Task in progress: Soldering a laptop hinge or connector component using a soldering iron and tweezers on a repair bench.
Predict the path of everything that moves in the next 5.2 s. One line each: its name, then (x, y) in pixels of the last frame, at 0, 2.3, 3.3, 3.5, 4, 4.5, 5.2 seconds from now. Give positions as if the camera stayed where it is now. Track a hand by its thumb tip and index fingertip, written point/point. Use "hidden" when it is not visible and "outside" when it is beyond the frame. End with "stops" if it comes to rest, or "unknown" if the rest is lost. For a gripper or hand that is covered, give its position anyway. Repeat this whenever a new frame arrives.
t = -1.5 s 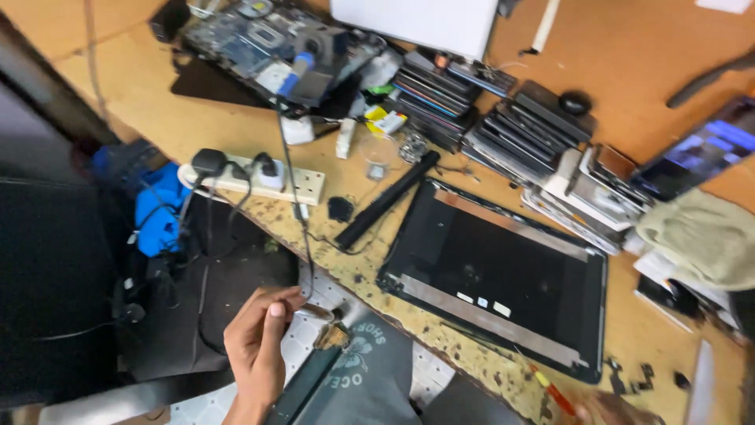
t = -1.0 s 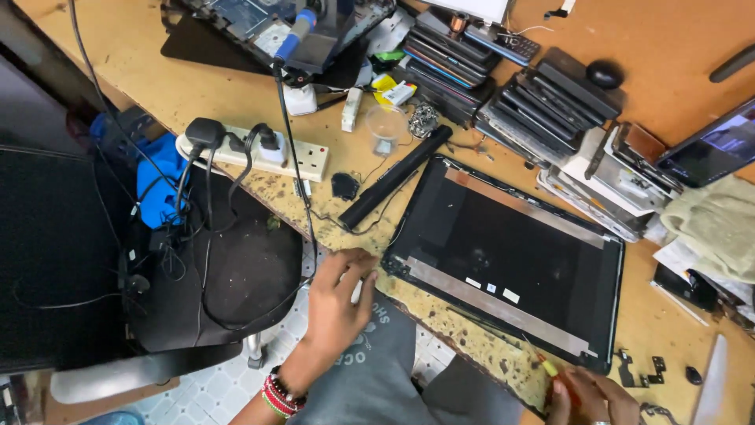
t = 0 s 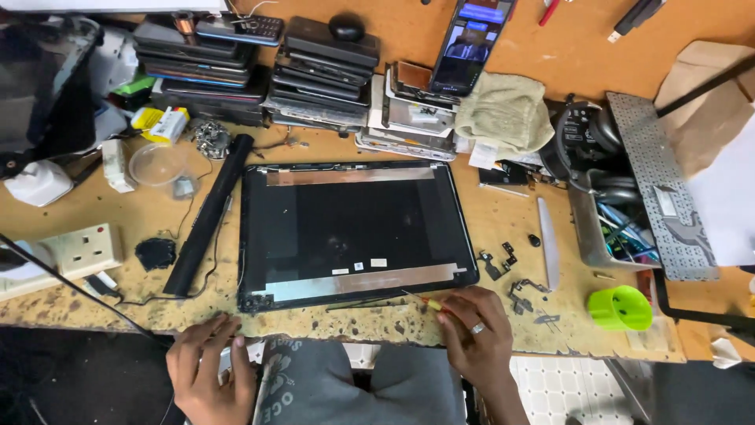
blue and grey soldering iron: hidden outside (116, 195) (231, 253) (374, 323) (408, 314) (103, 246)
orange and yellow screwdriver: (434, 305) (441, 307) (440, 310) (438, 311) (446, 317) stops
left hand: (237, 335)/(236, 322) outside (100, 364)/(86, 317) (218, 403)/(191, 327) outside/(362, 378) outside/(382, 414) (219, 390)/(227, 367)
right hand: (439, 311)/(442, 301) (459, 317)/(460, 309) (463, 324)/(460, 316) (457, 344)/(458, 338) outside/(360, 410) (386, 398)/(391, 374) (167, 318)/(122, 326)

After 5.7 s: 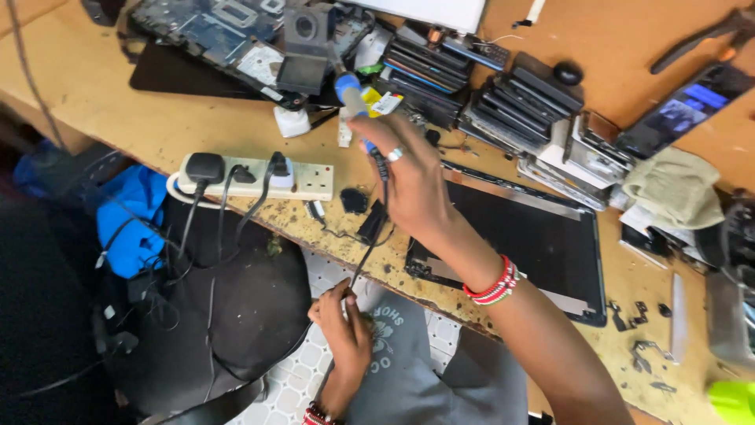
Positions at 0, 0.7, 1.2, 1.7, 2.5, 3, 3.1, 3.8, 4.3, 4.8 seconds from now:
blue and grey soldering iron: (348, 87) (384, 89) (393, 117) (464, 180) (566, 352) (638, 367) (642, 366) (655, 355) (676, 372) (669, 351)
left hand: (348, 299)/(352, 281) (365, 296)/(349, 279) (373, 300)/(356, 281) (382, 301)/(381, 293) (438, 378)/(430, 317) (499, 337)/(504, 318) (511, 330)/(522, 313) (507, 310)/(521, 305) (486, 296)/(503, 294) (493, 300)/(504, 296)
right hand: (370, 141)/(354, 122) (397, 147)/(385, 131) (415, 167)/(401, 166) (444, 254)/(477, 244) (537, 382)/(537, 376) (576, 366)/(612, 375) (580, 368)/(615, 374) (603, 366)/(630, 369) (628, 379)/(647, 386) (620, 366)/(650, 369)

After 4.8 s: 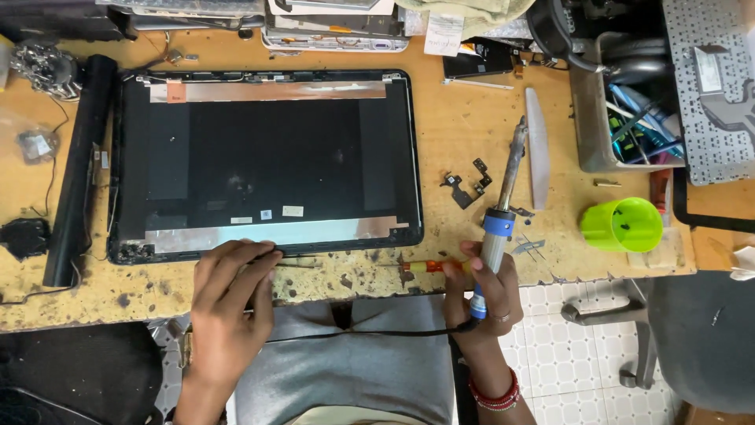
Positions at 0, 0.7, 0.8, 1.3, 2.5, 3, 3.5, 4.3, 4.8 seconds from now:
blue and grey soldering iron: (498, 224) (514, 222) (515, 224) (515, 226) (518, 224) (463, 224) (524, 235) (517, 204) (523, 205)
orange and yellow screwdriver: (425, 266) (425, 266) (425, 266) (425, 266) (425, 266) (438, 262) (471, 247) (431, 200) (431, 200)
black plastic scrap: (25, 237) (25, 237) (25, 237) (25, 237) (25, 237) (17, 217) (130, 247) (324, 299) (371, 232)
left hand: (266, 270)/(279, 255) (400, 228)/(408, 228) (401, 231)/(408, 236) (405, 232)/(408, 236) (35, 246)/(42, 201) (35, 235)/outside unknown
right hand: (452, 265)/(473, 264) (464, 268)/(490, 261) (466, 270)/(493, 263) (478, 278)/(492, 264) (485, 266)/(494, 259) (442, 277)/(452, 266) (476, 267)/(499, 271) (488, 257)/(498, 242) (504, 241)/(530, 235)

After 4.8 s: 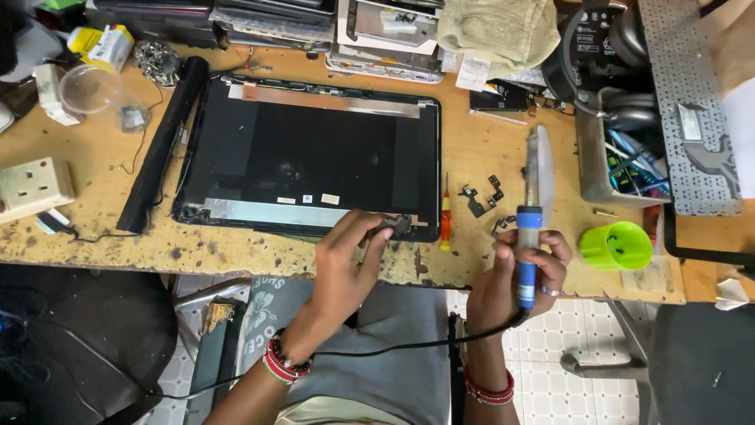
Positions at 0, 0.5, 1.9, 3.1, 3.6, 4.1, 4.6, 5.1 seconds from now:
blue and grey soldering iron: (528, 220) (489, 237) (465, 253) stops
black plastic scrap: (396, 223) (375, 203) stops
left hand: (386, 229)/(390, 224) (365, 216)/(367, 201) (366, 214)/(364, 207) stops
right hand: (510, 249)/(533, 247) (490, 252)/(512, 253) (484, 273)/(492, 263) (476, 273)/(488, 267) (468, 277)/(482, 272) (471, 276)/(483, 269) (476, 274)/(487, 268) (478, 275)/(487, 269)

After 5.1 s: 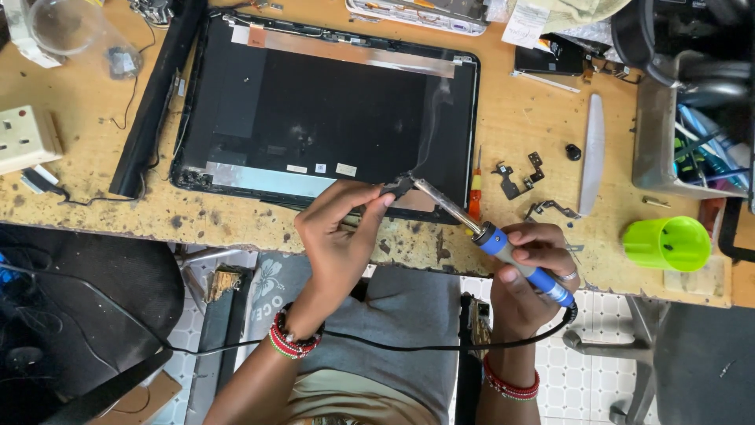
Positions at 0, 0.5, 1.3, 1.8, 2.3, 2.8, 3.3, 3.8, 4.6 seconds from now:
blue and grey soldering iron: (493, 240) (494, 240) (492, 240) (492, 240) (492, 240) (494, 240) (509, 236) (537, 267) (509, 281)
right hand: (511, 268)/(522, 261) (510, 269)/(522, 261) (510, 268)/(522, 261) (510, 268)/(522, 261) (510, 268)/(520, 260) (511, 270)/(524, 260) (526, 263)/(543, 253) (551, 292)/(576, 291) (519, 314)/(531, 318)

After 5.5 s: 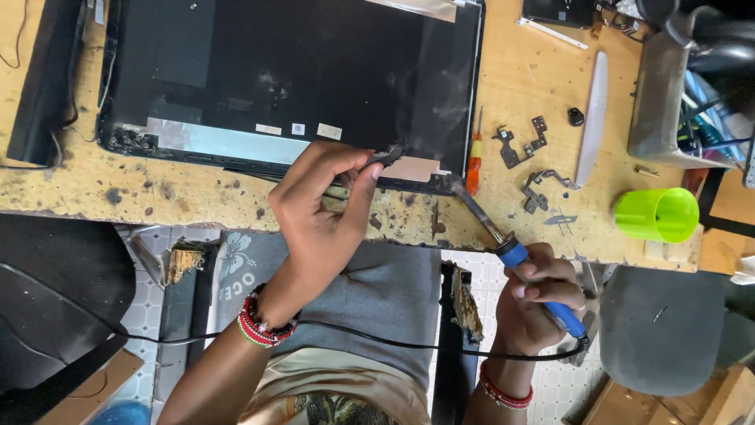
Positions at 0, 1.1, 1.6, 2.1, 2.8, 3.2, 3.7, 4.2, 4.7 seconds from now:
blue and grey soldering iron: (512, 254) (528, 234) (523, 229) stops
right hand: (523, 287)/(532, 297) (570, 257)/(578, 242) stops

